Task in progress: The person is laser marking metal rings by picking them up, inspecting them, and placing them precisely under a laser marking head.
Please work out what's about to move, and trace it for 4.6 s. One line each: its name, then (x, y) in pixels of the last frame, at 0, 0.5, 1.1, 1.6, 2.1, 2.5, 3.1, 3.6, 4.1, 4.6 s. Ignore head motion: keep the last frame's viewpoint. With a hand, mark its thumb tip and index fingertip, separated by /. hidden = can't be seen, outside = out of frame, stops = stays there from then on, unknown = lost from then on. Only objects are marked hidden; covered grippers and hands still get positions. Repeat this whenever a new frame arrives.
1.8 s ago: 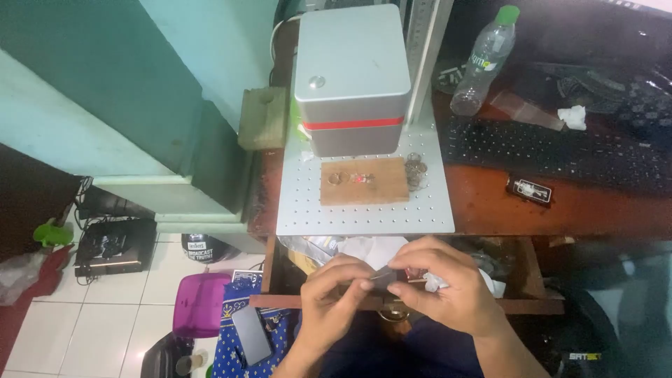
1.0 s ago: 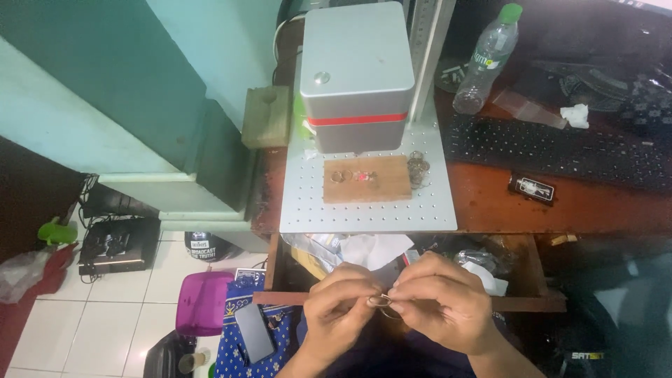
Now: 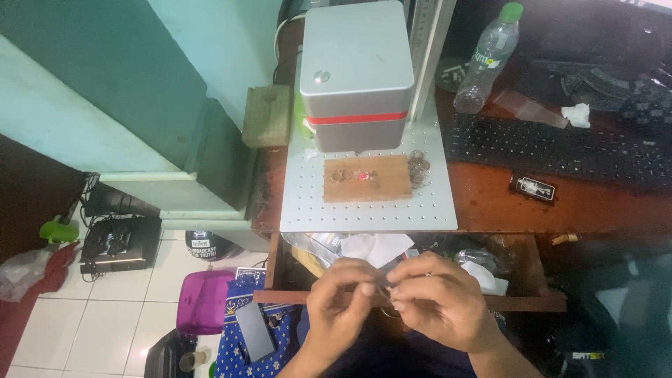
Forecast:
metal ring: (383, 293) (377, 298) (385, 293) (385, 300) (390, 305) (388, 292) (392, 314) (396, 320) (380, 232) (369, 202)
left hand: (369, 284)/(372, 281) (367, 295)/(368, 290) (373, 290)/(378, 287) (370, 304)/(375, 295) (375, 309)/(380, 298) (374, 299)/(377, 290) (381, 316)/(367, 294) (380, 319)/(367, 302) (380, 237)/(383, 231) (371, 208)/(367, 202)
right hand: (399, 303)/(395, 293) (394, 307)/(400, 289) (393, 300)/(395, 282) (400, 297)/(397, 288) (400, 296)/(397, 287) (399, 293)/(400, 277) (409, 313)/(408, 308) (405, 316)/(407, 309) (384, 229)/(382, 225) (368, 205)/(370, 199)

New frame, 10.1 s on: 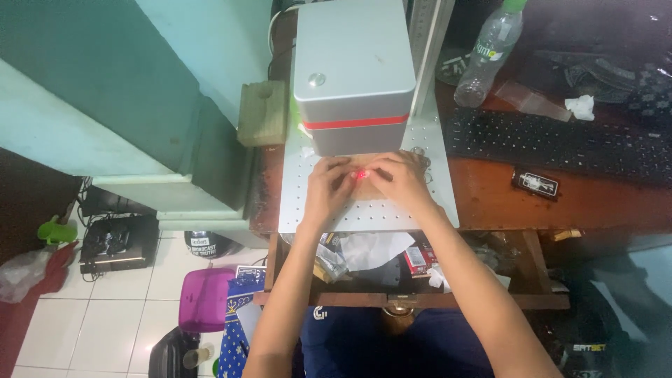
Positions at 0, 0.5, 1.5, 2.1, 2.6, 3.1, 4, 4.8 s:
metal ring: (360, 174) (360, 174) (362, 174) (365, 201) (386, 282) (392, 308) (394, 311) hidden
left hand: (355, 173)/(357, 169) (355, 174)/(357, 171) (356, 174)/(358, 170) (359, 210)/(362, 205) (375, 285)/(378, 279) (378, 307)/(385, 300) (378, 315)/(380, 305) outside
right hand: (369, 174)/(368, 169) (369, 175)/(368, 170) (370, 173)/(371, 168) (372, 208)/(372, 205) (395, 282)/(394, 271) (411, 313)/(406, 301) (407, 311)/(403, 302) (398, 155)/(400, 152)

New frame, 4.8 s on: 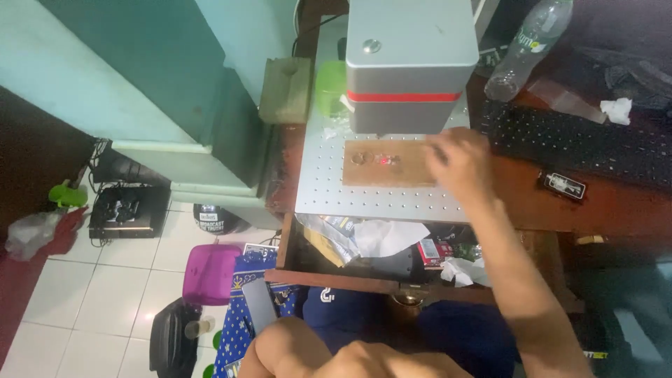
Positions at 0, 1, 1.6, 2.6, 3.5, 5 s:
metal ring: (359, 159) (356, 164) hidden (381, 161) (393, 197) (390, 238)
left hand: outside (364, 167)/(365, 158) (360, 181)/(353, 181) (381, 162)/(379, 163) (394, 203)/(387, 189) (381, 240)/(369, 224)
right hand: (426, 147)/(429, 143) (392, 167)/(391, 161) (391, 180)/(394, 175) (391, 157)/(391, 155) (396, 201)/(396, 198) (396, 239)/(394, 234)

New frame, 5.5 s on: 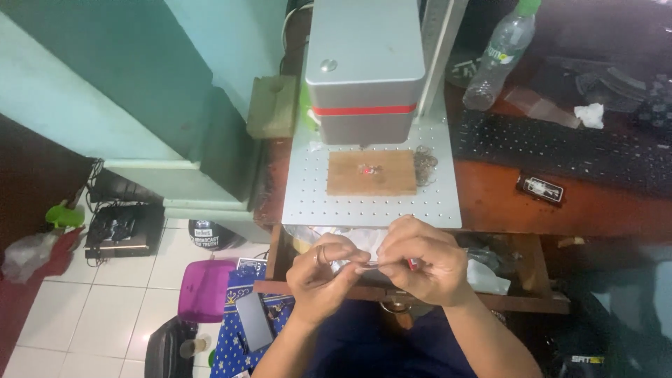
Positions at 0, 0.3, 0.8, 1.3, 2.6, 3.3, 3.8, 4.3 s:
metal ring: (322, 255) (322, 256) (318, 258) (319, 246) (334, 275) (335, 282) (330, 293) (329, 305)
metal ring: (371, 266) (373, 264) (371, 263) (365, 258) (375, 283) (381, 285) (382, 302) (384, 313)
left hand: (362, 264)/(350, 251) (362, 263)/(353, 251) (362, 264)/(351, 251) (361, 262)/(352, 245) (368, 280)/(369, 276) (370, 293)/(369, 282) (369, 303)/(368, 289) (366, 319)/(372, 308)
right hand: (380, 267)/(381, 262) (385, 266)/(382, 259) (382, 261)/(380, 259) (368, 258)/(370, 253) (385, 279)/(385, 269) (378, 285)/(374, 274) (397, 297)/(396, 290) (397, 307)/(394, 298)

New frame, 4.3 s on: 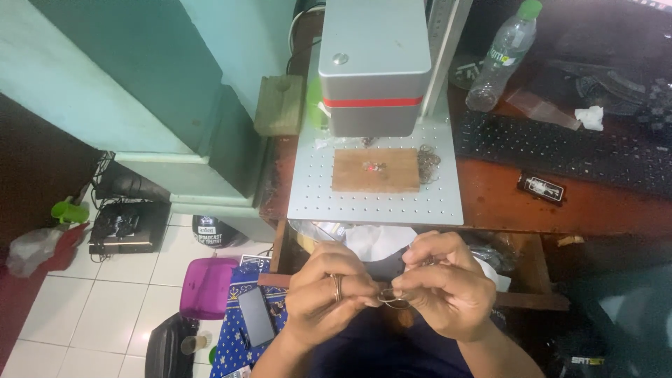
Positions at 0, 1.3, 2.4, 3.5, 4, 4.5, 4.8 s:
metal ring: (337, 287) (347, 288) (336, 238) (350, 163) (356, 164) stops
metal ring: (388, 296) (389, 301) (372, 247) (368, 170) stops
left hand: (372, 299)/(377, 291) (375, 302)/(382, 294) (366, 242)/(367, 241) (363, 169)/(364, 162) (365, 168)/(363, 165) (362, 172)/(363, 176) (363, 172)/(366, 171)
right hand: (401, 292)/(398, 284) (406, 294)/(402, 292) (381, 251)/(381, 247) (376, 170)/(377, 166) stops

